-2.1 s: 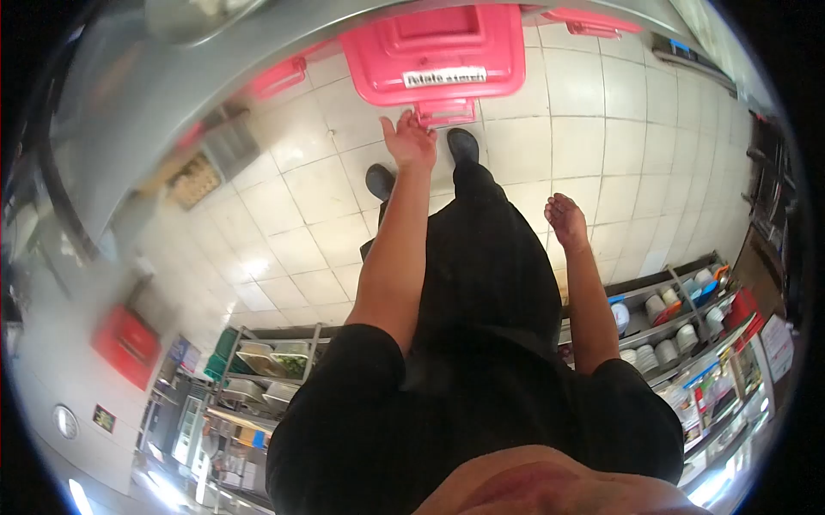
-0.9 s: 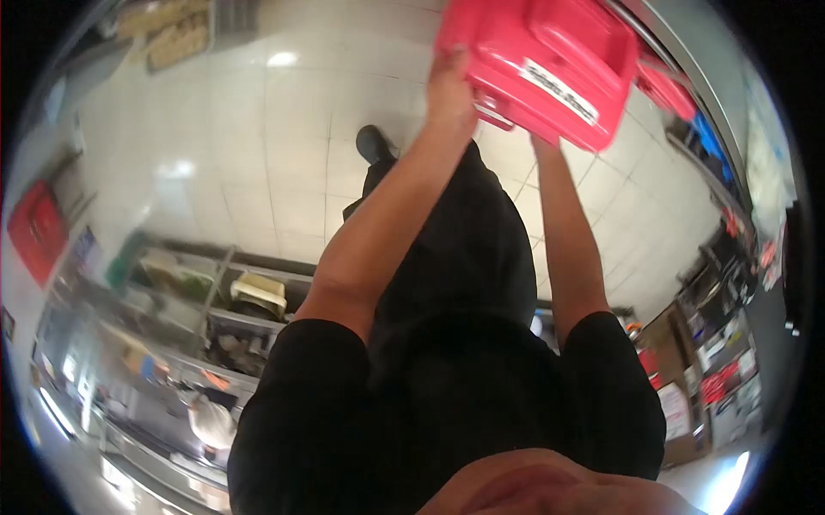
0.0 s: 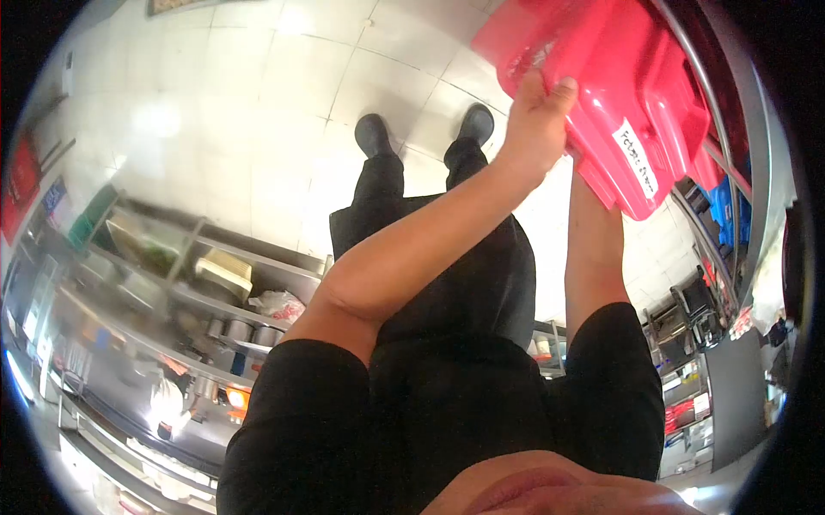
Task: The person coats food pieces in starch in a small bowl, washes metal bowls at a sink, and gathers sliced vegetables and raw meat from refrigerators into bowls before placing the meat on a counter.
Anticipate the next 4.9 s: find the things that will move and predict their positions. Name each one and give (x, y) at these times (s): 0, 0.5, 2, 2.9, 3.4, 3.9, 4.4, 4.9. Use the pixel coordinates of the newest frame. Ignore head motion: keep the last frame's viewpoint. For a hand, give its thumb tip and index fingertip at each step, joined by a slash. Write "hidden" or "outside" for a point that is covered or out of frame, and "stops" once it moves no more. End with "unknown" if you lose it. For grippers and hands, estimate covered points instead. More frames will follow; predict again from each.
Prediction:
pink bin lid with potato starch label: (625, 103) (620, 116) (584, 86) (657, 101) stops
left hand: (568, 78)/(572, 77) (576, 81)/(581, 86) (527, 81)/(520, 73) (756, 123)/(723, 86) unknown
right hand: (600, 91)/(599, 82) (642, 124)/(629, 102) (588, 212)/(591, 199) (691, 318)/(697, 301) unknown

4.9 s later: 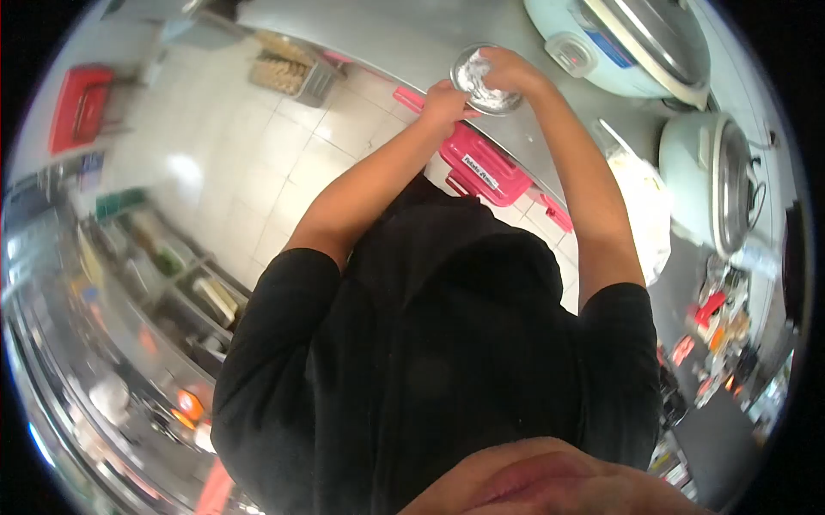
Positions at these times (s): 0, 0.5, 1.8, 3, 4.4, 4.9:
small metal bowl of food pieces: (487, 80) (451, 74) (162, 172) (139, 217) (181, 184) (182, 182)
white plastic basket of pale yellow slices: hidden hidden hidden (113, 248) (146, 221) (149, 212)
left hand: (469, 95)/(468, 89) (424, 118)/(420, 119) (133, 217)/(133, 215) (117, 242)/(118, 241) (161, 202)/(161, 203) (162, 200)/(162, 202)
right hand: (488, 78)/(477, 55) (451, 105)/(430, 81) (120, 203)/(118, 198) (107, 229)/(108, 227) (154, 220)/(154, 225) (148, 216)/(147, 217)

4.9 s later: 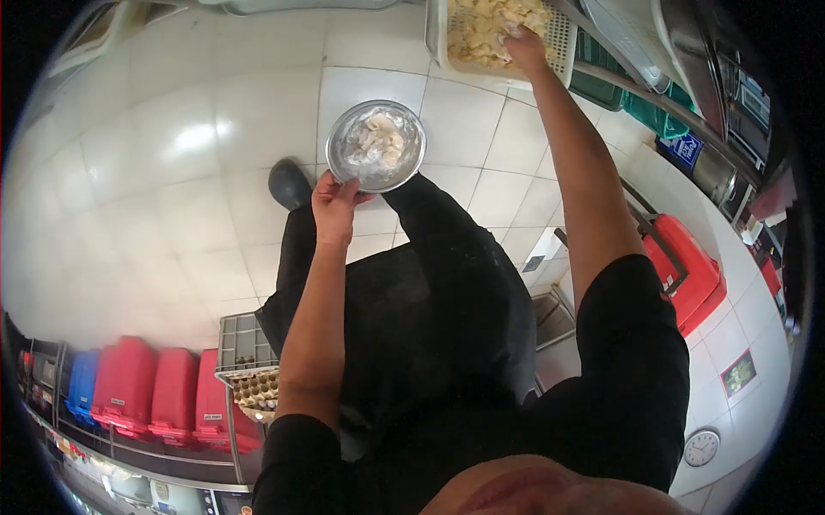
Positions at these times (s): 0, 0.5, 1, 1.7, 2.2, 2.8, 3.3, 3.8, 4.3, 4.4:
small metal bowl of food pieces: (375, 145) (374, 146) (376, 150) (381, 153) (378, 159) (417, 218) (714, 440) (758, 352) hidden hidden
left hand: (355, 180)/(356, 172) (352, 179)/(353, 172) (355, 185)/(356, 178) (357, 182)/(358, 174) (359, 183)/(360, 176) (371, 225)/(368, 206) (670, 429)/(686, 402) (754, 354)/(759, 337) unknown
right hand: (503, 34)/(514, 26) outside (522, 42)/(522, 37) (462, 41)/(468, 33) (509, 57)/(508, 49) (531, 226)/(531, 209) (511, 368)/(510, 367) (558, 363)/(556, 361) (575, 340)/(573, 337) (600, 335)/(598, 332)

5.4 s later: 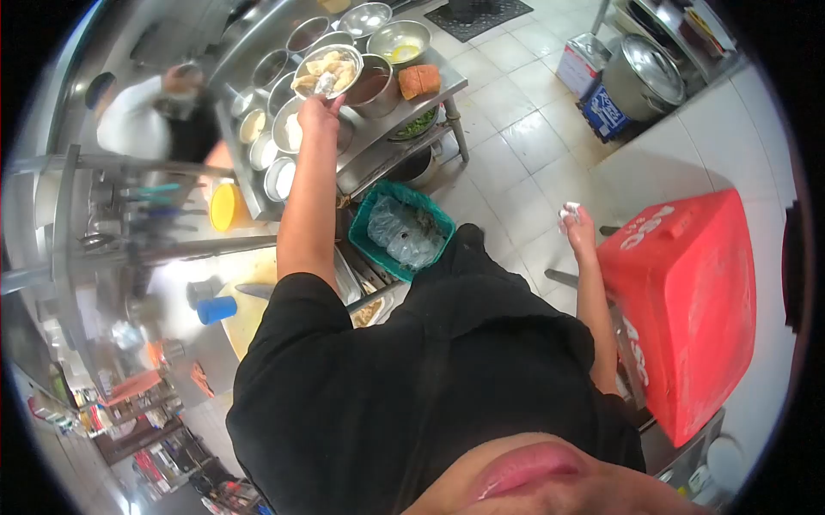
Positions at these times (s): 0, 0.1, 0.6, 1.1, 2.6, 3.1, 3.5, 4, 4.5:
small metal bowl of food pieces: (327, 72) (323, 68) (282, 60) (283, 55) (285, 52) (285, 52) hidden hidden hidden
metal mixing bowl with yellow residue: (400, 44) (400, 44) (400, 44) (400, 44) outside outside outside outside outside
shiny metal mixing bowl: (365, 19) (365, 19) (365, 19) (365, 19) outside outside outside outside outside
left hand: (323, 95)/(322, 91) (317, 90)/(316, 87) (279, 80)/(278, 80) (277, 73)/(278, 73) outside outside outside outside outside
right hand: (566, 217)/(565, 207) (562, 185)/(560, 177) (594, 153)/(593, 150) (552, 65)/(549, 65) outside outside outside outside outside

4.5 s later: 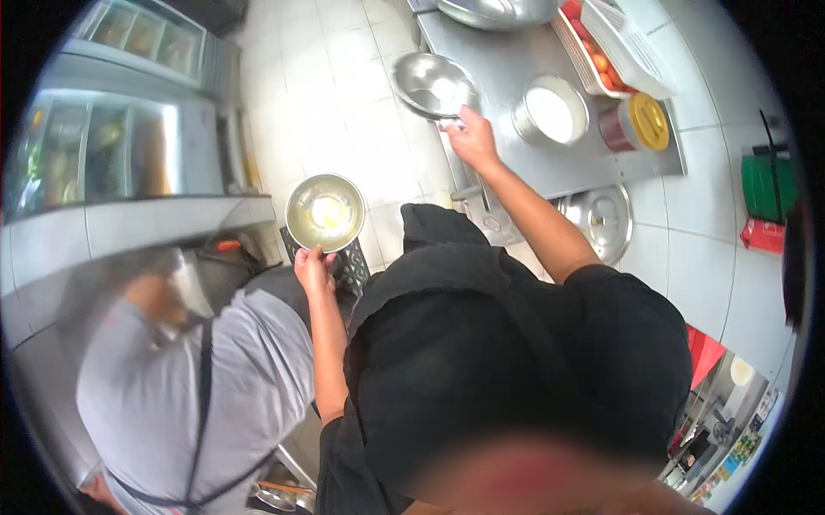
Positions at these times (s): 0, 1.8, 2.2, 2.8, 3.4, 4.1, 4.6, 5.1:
metal mixing bowl with yellow residue: (325, 214) outside outside outside outside outside outside outside
shiny metal mixing bowl: (434, 86) outside outside outside outside outside outside outside
left hand: (319, 244)/(315, 248) outside outside outside outside outside outside outside
right hand: (449, 126)/(453, 125) outside (445, 3)/(452, 11) outside outside outside outside (439, 9)/(446, 15)

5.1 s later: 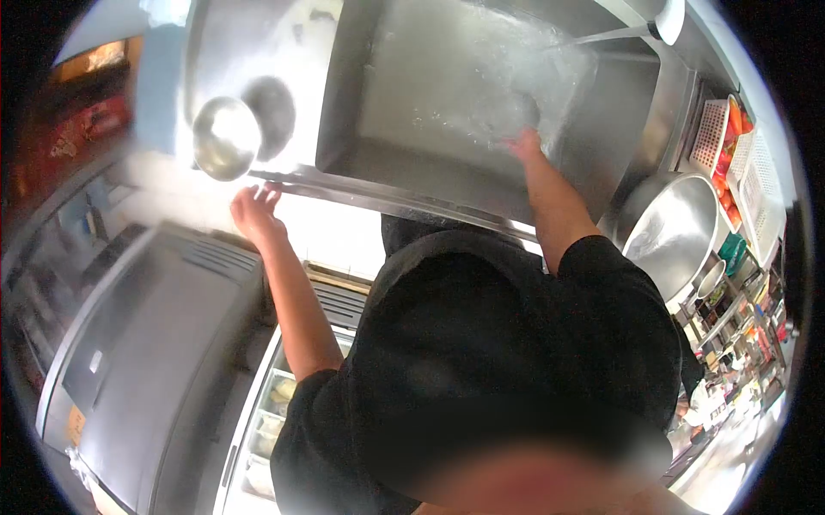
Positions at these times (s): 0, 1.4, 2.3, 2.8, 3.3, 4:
metal mixing bowl with yellow residue: (226, 138) (169, 206) (164, 263) (127, 312) (197, 377) (204, 381)
shiny metal mixing bowl: (516, 116) (365, 109) (166, 237) (132, 291) (197, 365) (202, 374)
glass refrigerator door: (264, 431) (264, 431) (264, 431) (264, 431) (223, 452) outside
left hand: (250, 188)/(249, 187) (181, 233)/(178, 233) (186, 259)/(189, 265) (155, 298)/(153, 296) (208, 359)/(211, 362) (213, 369)/(216, 372)
right hand: (518, 137)/(526, 133) (430, 120)/(416, 86) (147, 228)/(145, 220) (98, 325)/(95, 327) (189, 455)/(184, 452) (197, 483)/(201, 486)

